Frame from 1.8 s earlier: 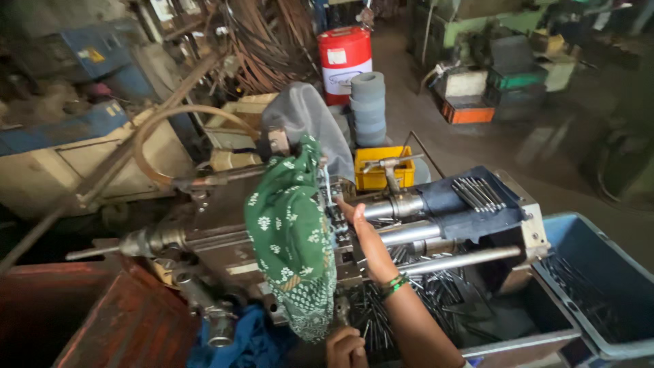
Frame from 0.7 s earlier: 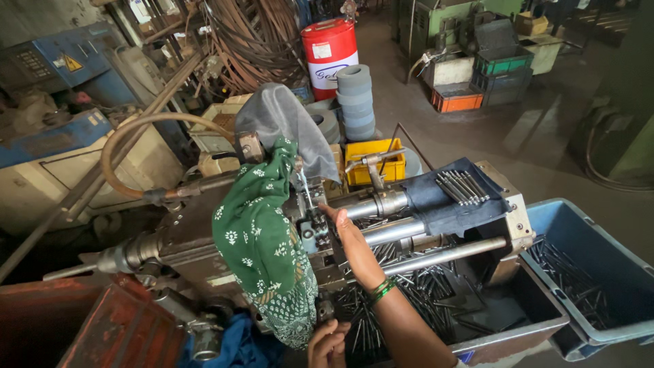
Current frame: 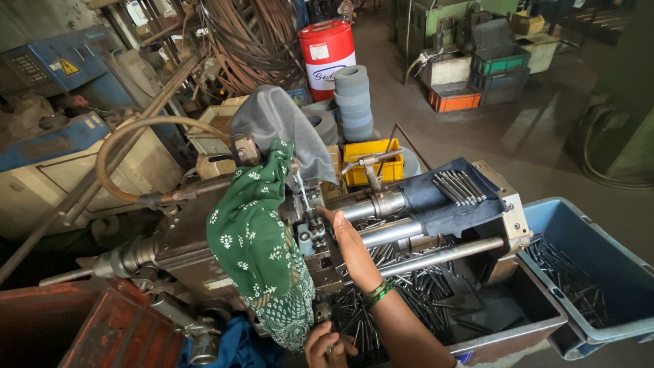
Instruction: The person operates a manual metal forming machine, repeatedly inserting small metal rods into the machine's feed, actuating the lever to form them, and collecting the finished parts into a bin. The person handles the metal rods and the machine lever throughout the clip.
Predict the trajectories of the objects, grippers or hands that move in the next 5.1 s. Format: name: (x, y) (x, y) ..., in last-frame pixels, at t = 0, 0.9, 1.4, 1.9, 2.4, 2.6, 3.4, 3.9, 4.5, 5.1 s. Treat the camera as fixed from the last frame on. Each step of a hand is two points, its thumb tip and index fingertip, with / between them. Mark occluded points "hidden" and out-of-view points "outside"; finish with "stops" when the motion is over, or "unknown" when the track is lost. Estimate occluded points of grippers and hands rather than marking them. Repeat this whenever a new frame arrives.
small steel rod: hidden hidden hidden hidden hidden hidden (596, 321) outside outside outside
left hand: (336, 342)/(332, 336) (340, 338)/(328, 332) (343, 343)/(327, 336) (345, 347)/(332, 334) (346, 347)/(333, 332) (345, 350)/(335, 333) outside outside outside outside
right hand: (342, 214)/(319, 211) (343, 213)/(318, 211) (335, 216)/(333, 203) (441, 189)/(454, 181) (440, 186)/(446, 181) (443, 190)/(449, 185) (596, 324)/(589, 318) outside outside outside

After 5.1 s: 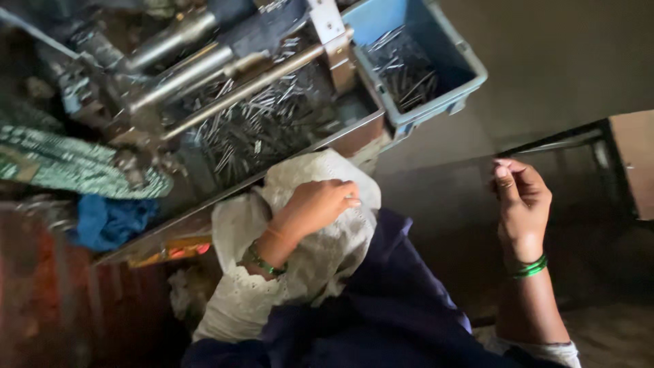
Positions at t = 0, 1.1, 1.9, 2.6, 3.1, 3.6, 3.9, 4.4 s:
small steel rod: (497, 176) (381, 152) (152, 40) (96, 31) (91, 30) (94, 26) (89, 27) (84, 25)
left hand: (357, 203)/(353, 197) (298, 192)/(307, 179) (131, 182)/(122, 174) (139, 168)/(139, 163) (157, 166)/(165, 168) (171, 167)/(170, 171) (176, 168)/(172, 169) (175, 166)/(175, 167)
right hand: (499, 170)/(496, 165) (382, 148)/(380, 140) (154, 40)/(159, 41) (80, 7)/(84, 6) (78, 10)/(81, 9) (83, 8)/(83, 3) (80, 9)/(80, 5) (74, 7)/(75, 4)

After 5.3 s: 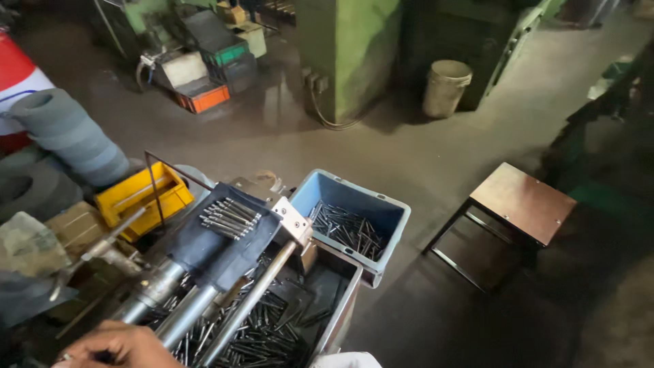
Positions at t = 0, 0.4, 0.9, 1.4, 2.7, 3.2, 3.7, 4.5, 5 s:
small steel rod: hidden hidden hidden hidden hidden (102, 302) (59, 341) hidden hidden
left hand: (76, 365)/(74, 352) (72, 367)/(72, 362) outside outside outside outside outside stops
right hand: (99, 354)/(95, 349) (83, 365)/(75, 360) outside outside outside (97, 291)/(92, 290) (82, 318)/(76, 318) (49, 362)/(39, 356) (72, 350)/(42, 357)

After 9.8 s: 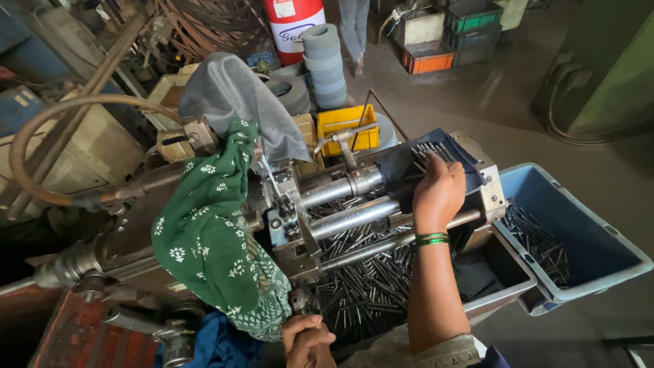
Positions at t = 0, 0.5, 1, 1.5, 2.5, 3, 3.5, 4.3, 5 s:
small steel rod: (422, 167) (424, 161) (382, 161) (361, 190) (360, 188) (362, 194) (361, 196) (358, 196) (356, 199)
right hand: (431, 164)/(429, 156) (435, 161)/(438, 158) (379, 164)/(374, 151) (376, 167)/(362, 177) (372, 169)/(365, 161) (374, 169)/(364, 165) (370, 169)/(359, 167) (366, 170)/(355, 168) (363, 171)/(352, 170)

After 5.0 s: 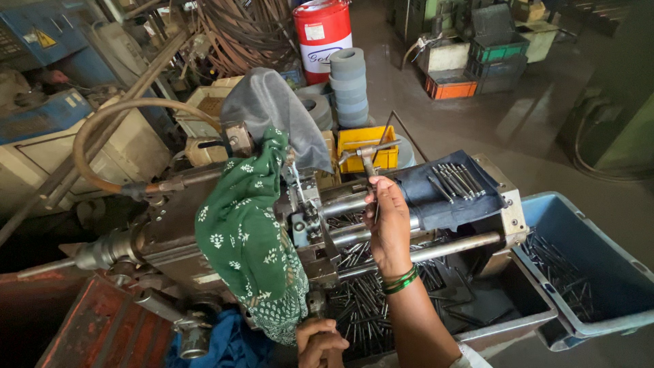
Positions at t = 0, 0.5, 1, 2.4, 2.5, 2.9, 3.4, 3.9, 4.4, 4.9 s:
small steel rod: (376, 209) (376, 209) (378, 208) (311, 204) (308, 204) (307, 209) (357, 207) (315, 202) (309, 203) hidden
right hand: (384, 183)/(374, 181) (382, 183)/(373, 182) (386, 183)/(376, 182) (306, 195)/(315, 206) (304, 194)/(313, 205) (301, 199)/(308, 209) (354, 180)/(352, 196) (332, 190)/(327, 192) (325, 196)/(317, 195) (330, 203)/(310, 198)

